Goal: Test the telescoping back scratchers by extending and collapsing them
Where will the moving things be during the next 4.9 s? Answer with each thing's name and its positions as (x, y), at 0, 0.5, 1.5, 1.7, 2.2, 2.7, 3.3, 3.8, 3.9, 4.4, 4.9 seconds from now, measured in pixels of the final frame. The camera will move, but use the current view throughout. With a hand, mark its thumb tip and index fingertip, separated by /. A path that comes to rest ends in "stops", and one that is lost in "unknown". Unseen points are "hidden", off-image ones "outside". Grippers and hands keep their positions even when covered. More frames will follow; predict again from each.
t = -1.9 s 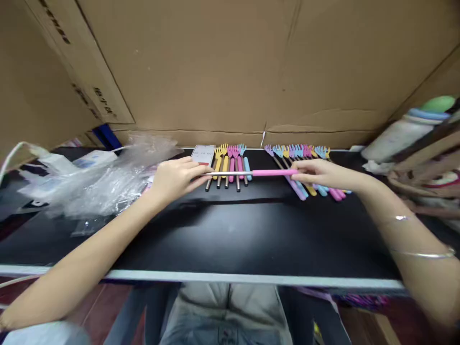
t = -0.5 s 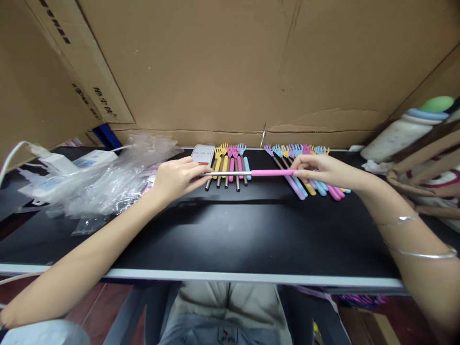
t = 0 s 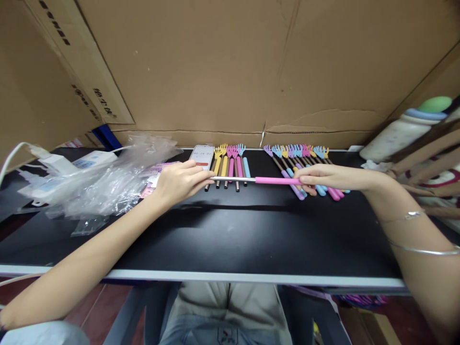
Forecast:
pink telescoping back scratcher: (244, 179) (240, 175) (244, 181) (247, 188) (245, 176) (239, 185) (238, 182) (237, 182) (236, 180) (236, 182) (236, 184)
left hand: (213, 179)/(212, 175) (212, 176)/(210, 172) (215, 181)/(215, 177) (218, 185)/(217, 181) (218, 179)/(213, 177) (218, 189)/(222, 183) (216, 182)/(226, 177) (218, 182)/(226, 177) (217, 181)/(225, 175) (217, 183)/(224, 177) (218, 185)/(226, 179)
right hand: (298, 182)/(307, 195) (289, 172)/(289, 174) (267, 182)/(263, 182) (270, 193)/(267, 200) (269, 179)/(270, 177) (259, 188)/(263, 182) (259, 187)/(260, 183) (259, 186)/(261, 182) (261, 184)/(264, 179) (261, 186)/(265, 183) (260, 187)/(263, 185)

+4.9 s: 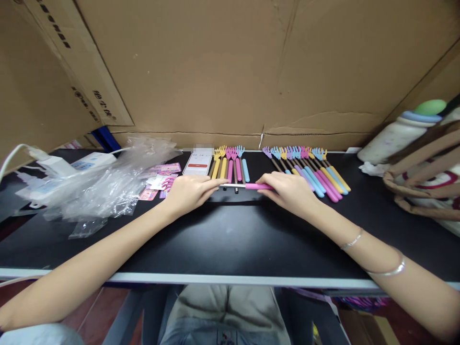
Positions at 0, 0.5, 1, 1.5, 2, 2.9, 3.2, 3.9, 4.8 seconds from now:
left hand: (216, 186)/(225, 181) (218, 188)/(226, 183) (218, 189)/(225, 184) (217, 189)/(225, 184) (219, 190)/(227, 184) (218, 186)/(222, 182) (216, 186)/(222, 181) (214, 178)/(216, 174) (216, 179)/(218, 175)
right hand: (259, 189)/(262, 187) (259, 192)/(261, 191) (259, 193)/(260, 191) (258, 193)/(260, 191) (259, 189)/(257, 190) (262, 185)/(265, 181) (260, 186)/(262, 185) (265, 180)/(268, 178) (266, 175)/(267, 180)

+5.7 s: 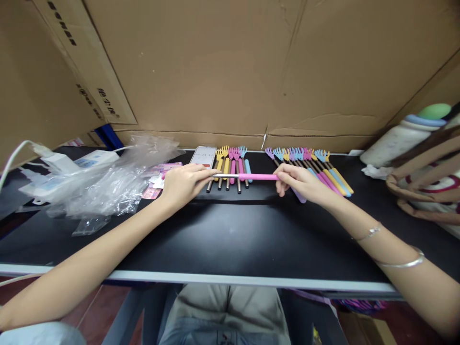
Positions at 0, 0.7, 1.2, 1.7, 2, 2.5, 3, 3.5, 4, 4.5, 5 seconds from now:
pink telescoping back scratcher: (229, 175) (240, 184) (249, 174) (245, 176) (244, 178) (241, 172) (241, 169) (236, 175) (236, 169) (236, 175) (237, 176)
left hand: (214, 177)/(218, 171) (223, 183)/(225, 179) (211, 173)/(208, 173) (211, 175)/(209, 173) (210, 174)/(209, 172) (208, 171)/(205, 171) (207, 172)/(205, 170) (207, 172)/(205, 170) (206, 170)/(205, 168) (208, 174)/(206, 172) (209, 174)/(208, 173)
right hand: (275, 174)/(278, 181) (263, 189)/(264, 186) (276, 181)/(278, 177) (277, 179)/(280, 180) (274, 179)/(279, 190) (283, 177)/(285, 177) (286, 165)/(288, 168) (277, 170)/(280, 188) (280, 167)/(283, 169) (280, 176)/(277, 177) (281, 174)/(278, 170)

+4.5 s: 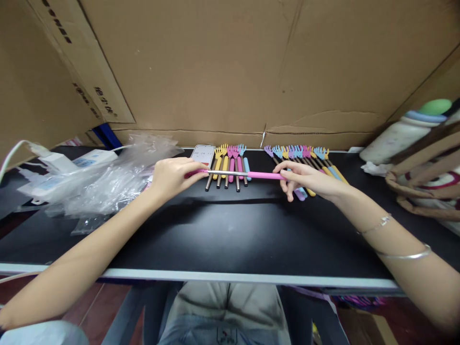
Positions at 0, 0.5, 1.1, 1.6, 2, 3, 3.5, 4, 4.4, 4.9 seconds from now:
pink telescoping back scratcher: (234, 173) (236, 174) (236, 174) (236, 173) (236, 175) (229, 165) (229, 172) (228, 177) (230, 173) (229, 172)
right hand: (279, 173)/(276, 174) (279, 171)/(277, 168) (280, 167)/(277, 170) (276, 170)/(276, 167) (271, 179)/(277, 175) (278, 164)/(277, 166) (276, 174)/(278, 177) (272, 180)/(280, 194) (276, 166)/(273, 182) (275, 173)/(275, 181)

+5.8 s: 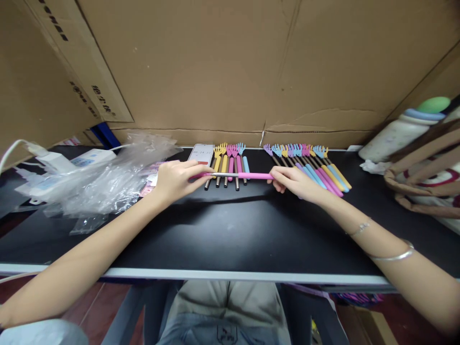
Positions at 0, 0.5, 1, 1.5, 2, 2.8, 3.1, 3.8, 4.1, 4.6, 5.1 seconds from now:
pink telescoping back scratcher: (228, 174) (227, 178) (229, 180) (234, 180) (233, 182) (235, 183) (238, 184) (243, 178) (247, 177) (245, 180) (245, 184)
left hand: (209, 174)/(210, 170) (211, 177)/(211, 175) (211, 177)/(213, 176) (216, 179)/(218, 178) (216, 182)/(215, 180) (217, 181)/(215, 179) (220, 182)/(219, 179) (214, 180)/(215, 168) (216, 181)/(216, 170) (214, 183)/(214, 172) (219, 186)/(226, 178)
right hand: (270, 172)/(271, 184) (266, 179)/(270, 190) (267, 178)/(273, 194) (268, 172)/(269, 184) (264, 181)/(264, 184) (262, 179)/(266, 186) (257, 190)/(262, 188) (262, 182)/(265, 181) (267, 180)/(270, 180) (264, 185)/(264, 180) (261, 189)/(251, 182)

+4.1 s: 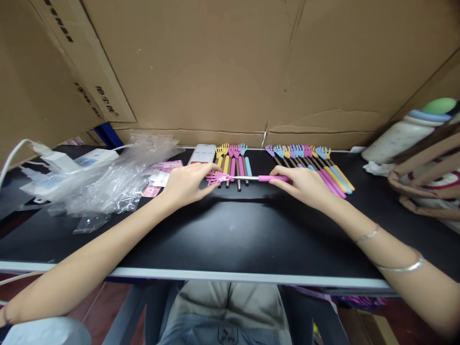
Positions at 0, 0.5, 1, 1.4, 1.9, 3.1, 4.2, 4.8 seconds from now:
pink telescoping back scratcher: (249, 178) (247, 181) (247, 184) (245, 196) (246, 179) (260, 149) (261, 158) (261, 157)
left hand: (218, 181)/(218, 170) (216, 184)/(216, 172) (221, 187)/(228, 179) (232, 200)/(225, 195) (217, 177)/(211, 175) (162, 146)/(160, 146) (174, 155)/(175, 155) (172, 155)/(170, 158)
right hand: (269, 181)/(272, 181) (266, 186)/(266, 181) (263, 190)/(253, 182) (254, 197)/(260, 195) (268, 181)/(274, 179) (352, 157)/(351, 154) (341, 167)/(346, 161) (345, 164)/(344, 163)

